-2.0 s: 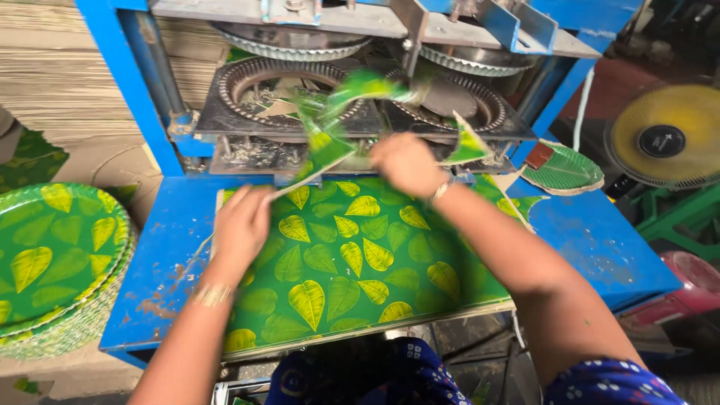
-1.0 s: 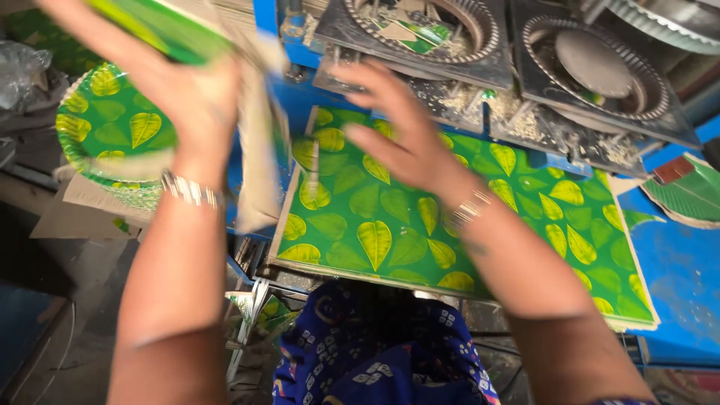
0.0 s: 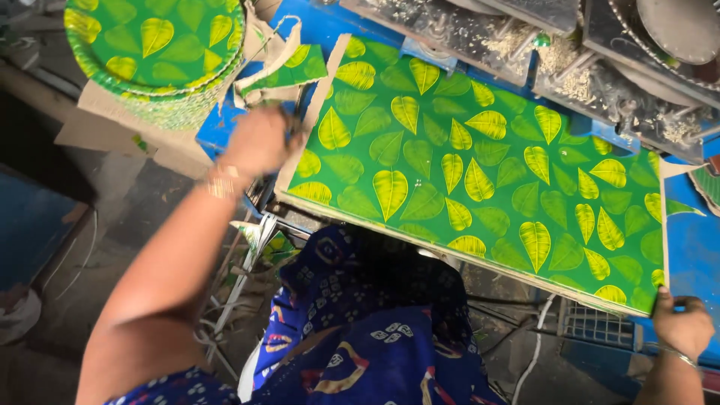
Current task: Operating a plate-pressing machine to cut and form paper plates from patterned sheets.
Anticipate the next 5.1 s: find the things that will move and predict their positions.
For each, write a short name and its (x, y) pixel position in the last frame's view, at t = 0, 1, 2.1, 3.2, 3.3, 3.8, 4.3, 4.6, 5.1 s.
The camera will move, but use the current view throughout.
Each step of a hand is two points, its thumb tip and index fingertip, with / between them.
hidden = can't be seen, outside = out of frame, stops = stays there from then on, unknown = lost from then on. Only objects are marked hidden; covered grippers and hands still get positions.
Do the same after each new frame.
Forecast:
green leaf-patterned sheet: (478, 169) (533, 142) outside outside outside outside outside outside outside
left hand: (303, 140)/(297, 127) (180, 87)/(194, 40) outside outside outside outside outside outside outside

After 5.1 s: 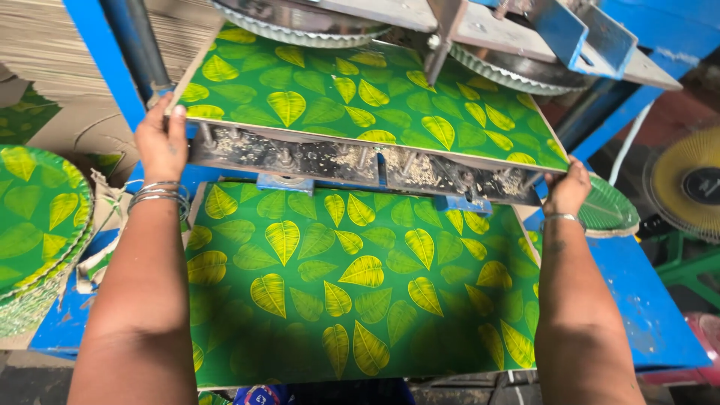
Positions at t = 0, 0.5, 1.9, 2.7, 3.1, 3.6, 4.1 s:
green and tan paper trimmings bunch: (103, 231) (103, 231) (103, 231) (103, 231) (108, 242) (232, 146) (264, 121)
green leaf-patterned sheet: (369, 96) (363, 102) (326, 10) stops
left hand: (180, 108)/(171, 93) (182, 112)/(169, 95) (111, 113)/(45, 81) (172, 286)/(137, 257) (132, 277)/(85, 253) (109, 264)/(66, 250) (115, 264)/(81, 251)
right hand: (581, 161)/(567, 154) (572, 161)/(560, 157) (560, 198)/(551, 207) (233, 308)/(214, 273) (173, 280)/(113, 267) (273, 148)/(279, 139) (280, 196)/(276, 185)

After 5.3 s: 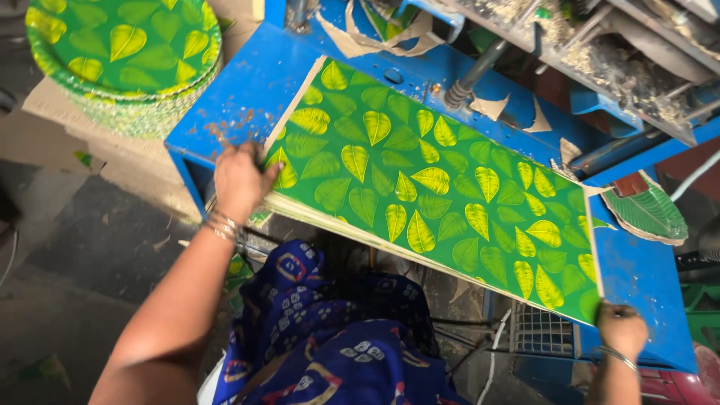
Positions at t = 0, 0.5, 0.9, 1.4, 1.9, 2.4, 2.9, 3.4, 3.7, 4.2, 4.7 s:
green leaf-patterned sheet: (433, 189) (402, 159) (247, 123) (255, 102) (266, 113) (360, 48) (355, 104) (348, 181) (435, 205) (441, 209) (440, 213)
left hand: (280, 168)/(259, 154) (173, 139)/(173, 97) unknown
right hand: (604, 298)/(609, 312) (627, 266)/(611, 258) (526, 159)/(518, 159) (459, 211)/(458, 193) (357, 169)/(350, 129) (387, 125)/(403, 88) (412, 167)/(442, 123) (501, 276)/(495, 250) (505, 315)/(497, 287) (489, 310)/(488, 284) (570, 250)/(582, 232)

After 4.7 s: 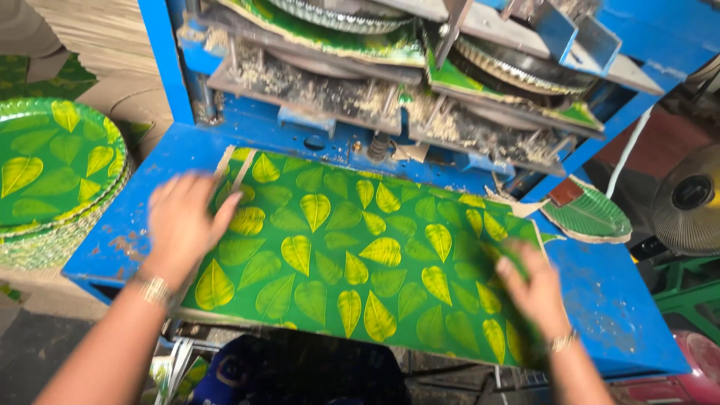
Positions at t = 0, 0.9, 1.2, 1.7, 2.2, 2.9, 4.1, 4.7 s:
green leaf-patterned paper plate: hidden (311, 62) (309, 53) (347, 55) (405, 249) (316, 119) (81, 64) (39, 64)
green leaf-patterned paper plate: hidden (510, 75) (504, 79) (513, 127) (411, 262) (313, 127) (76, 70) (29, 69)
green and tan paper offcut: hidden (246, 53) (246, 53) (218, 70) (310, 199) (396, 232) (390, 193) (337, 188)
green and tan paper offcut: hidden (434, 96) (434, 96) (434, 69) (412, 126) hidden (398, 227) (365, 214)
left hand: (238, 198)/(217, 181) (359, 88)/(357, 90) (358, 69)/(352, 69) (291, 81)/(293, 84) (375, 332)/(376, 312) (198, 150)/(176, 113) outside outside
right hand: (499, 263)/(505, 243) (549, 102)/(535, 107) (547, 98)/(543, 98) (565, 172)/(559, 162) (473, 326)/(470, 315) (398, 211)/(404, 170) (400, 147)/(396, 140) (315, 156)/(297, 139)

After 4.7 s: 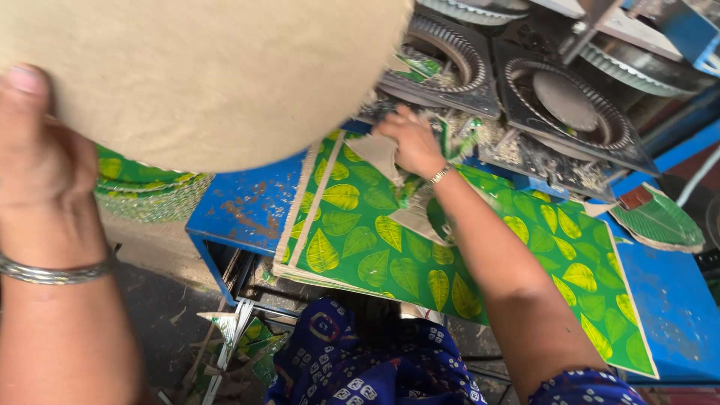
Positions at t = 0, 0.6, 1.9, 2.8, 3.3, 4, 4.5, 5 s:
green leaf-patterned sheet: (461, 247) (461, 247) (461, 247) (461, 247) (514, 275) (526, 112) (517, 94) (487, 85)
green leaf-patterned paper plate: (191, 56) (103, 59) (166, 139) stops
green leaf-patterned paper plate: (191, 62) (104, 65) hidden hidden hidden hidden hidden hidden
green and tan paper offcut: (411, 186) (377, 202) (276, 172) (282, 179) stops
green and tan paper offcut: (433, 214) (430, 231) (403, 186) hidden hidden hidden hidden hidden
left hand: (47, 77)/(38, 31) (15, 67)/(3, 47) (267, 193)/(270, 168) (355, 267)/(336, 233) (327, 256)/(324, 239) (289, 84)/(285, 67) (346, 55)/(333, 44) (324, 77)/(312, 58)
right hand: (393, 153)/(377, 135) (399, 149)/(399, 141) (318, 231)/(322, 224) (466, 212)/(484, 195) outside outside (711, 182)/(700, 175) (670, 178)/(666, 176)

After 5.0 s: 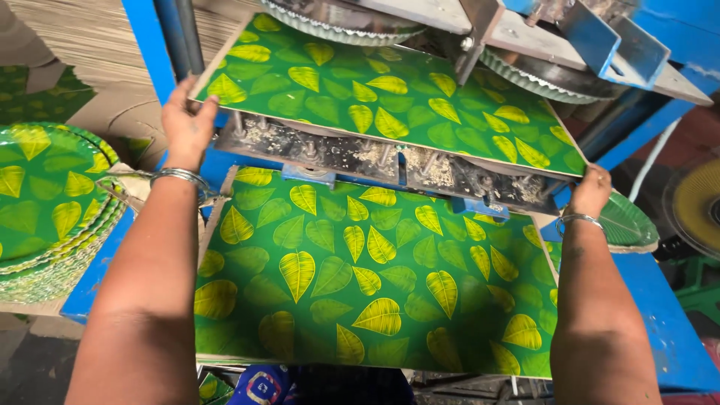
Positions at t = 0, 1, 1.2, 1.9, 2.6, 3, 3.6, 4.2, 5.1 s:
green leaf-patterned sheet: (388, 92) (394, 82) (393, 76) (385, 83) (392, 79) (409, 79) hidden hidden hidden
left hand: (215, 99)/(199, 80) (211, 96)/(197, 76) (209, 89)/(195, 70) (206, 87)/(209, 87) (201, 71)/(185, 48) (202, 70)/(163, 35) outside outside outside
right hand: (592, 165)/(589, 163) (592, 166)/(581, 162) (592, 169)/(581, 163) (590, 173)/(580, 164) (616, 151)/(602, 146) (634, 152)/(643, 145) (340, 280)/(340, 250) (334, 248)/(330, 224) (336, 287)/(338, 255)

